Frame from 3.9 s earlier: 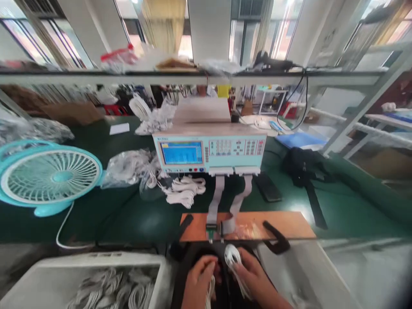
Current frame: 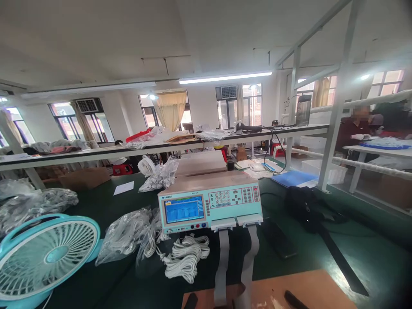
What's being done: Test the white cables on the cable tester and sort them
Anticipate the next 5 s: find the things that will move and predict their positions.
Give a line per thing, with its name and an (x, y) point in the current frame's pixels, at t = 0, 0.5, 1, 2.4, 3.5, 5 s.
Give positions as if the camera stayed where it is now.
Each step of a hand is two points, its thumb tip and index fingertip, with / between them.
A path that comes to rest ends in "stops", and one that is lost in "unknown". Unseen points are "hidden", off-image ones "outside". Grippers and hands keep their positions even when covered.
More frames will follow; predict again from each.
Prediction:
right hand: (233, 260)/(232, 265) outside outside outside stops

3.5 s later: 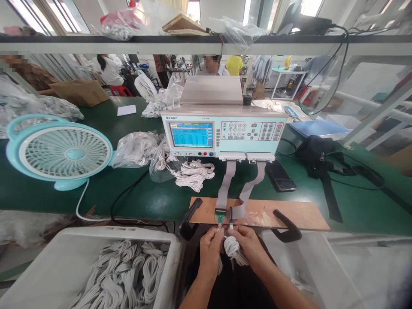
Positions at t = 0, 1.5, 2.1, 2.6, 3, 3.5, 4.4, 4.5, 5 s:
coiled white cable: (233, 249) (233, 249) (232, 248) (234, 249) (233, 249) (242, 263) (316, 279) (316, 279) hidden
coiled white cable: (220, 266) hidden (222, 262) hidden hidden hidden (241, 251) (240, 257) (235, 269)
left hand: (223, 228)/(223, 239) (222, 230)/(222, 241) (223, 229)/(224, 240) (219, 226)/(223, 235) (220, 224)/(223, 236) (229, 235)/(230, 242) (246, 283)/(246, 266) (241, 274)/(238, 272) (234, 254)/(231, 248)
right hand: (229, 232)/(229, 236) (230, 231)/(229, 236) (229, 231)/(229, 236) (231, 229)/(226, 235) (231, 228)/(225, 232) (240, 244)/(242, 253) (246, 253)/(245, 258) (250, 255)/(244, 257) (238, 257)/(237, 260)

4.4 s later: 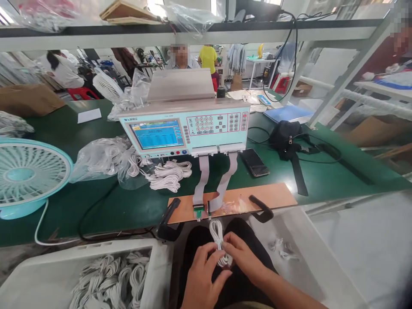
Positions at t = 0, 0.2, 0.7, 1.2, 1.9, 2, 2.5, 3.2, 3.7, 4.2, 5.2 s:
coiled white cable: (219, 241) (218, 246) (213, 259) (210, 239) (211, 242) (210, 243) (210, 242) (212, 240) (208, 239) hidden hidden
left hand: (224, 269)/(224, 254) (220, 262)/(217, 261) (211, 246)/(211, 240) (201, 229)/(203, 230) (201, 224)/(204, 232) (199, 223)/(204, 229) (200, 221)/(205, 229) (149, 277)/(140, 266) (141, 282)/(142, 262) unknown
right hand: (223, 242)/(224, 246) (226, 242)/(222, 246) (216, 247)/(215, 250) (210, 224)/(212, 232) (207, 222)/(208, 230) (207, 222)/(207, 230) (206, 224)/(207, 230) (207, 225)/(208, 221) (205, 229)/(205, 225) unknown

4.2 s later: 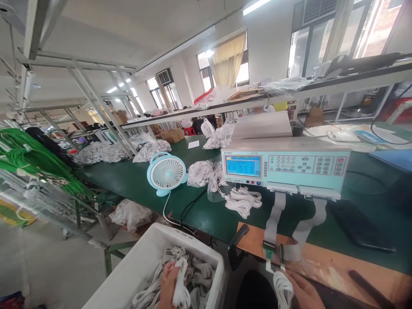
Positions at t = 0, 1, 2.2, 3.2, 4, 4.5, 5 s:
coiled white cable: hidden outside outside outside (288, 296) stops

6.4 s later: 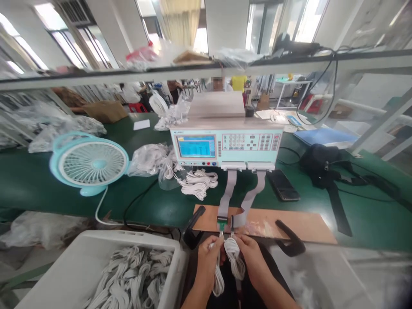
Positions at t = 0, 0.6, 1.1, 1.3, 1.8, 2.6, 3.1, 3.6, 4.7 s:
coiled white cable: (218, 280) (219, 263) (239, 294) (247, 296) (229, 263) stops
left hand: (223, 236)/(223, 247) (225, 233)/(223, 243) (231, 264)/(234, 256) (242, 273)/(245, 261) (228, 250)/(226, 255) (224, 241)/(224, 251) (224, 236)/(224, 246) (162, 255)/(163, 251) (174, 261)/(177, 264)
right hand: (233, 235)/(229, 243) (231, 237)/(230, 243) (282, 278)/(284, 281) (258, 276)/(255, 280) (233, 244)/(235, 249) (231, 239)/(234, 245) (231, 238)/(232, 245) (230, 240)/(233, 242) (231, 237)/(233, 248)

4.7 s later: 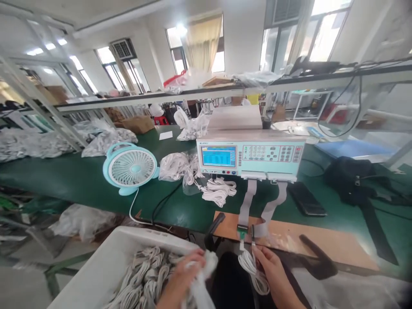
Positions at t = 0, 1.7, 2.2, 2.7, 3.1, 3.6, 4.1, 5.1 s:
coiled white cable: (205, 275) hidden hidden (263, 282) (256, 273) (257, 275) (254, 273) (252, 272)
coiled white cable: (197, 290) hidden hidden (252, 293) (242, 302) (230, 293) (237, 290) (243, 292)
right hand: (254, 247)/(256, 259) (289, 292)/(282, 279) unknown

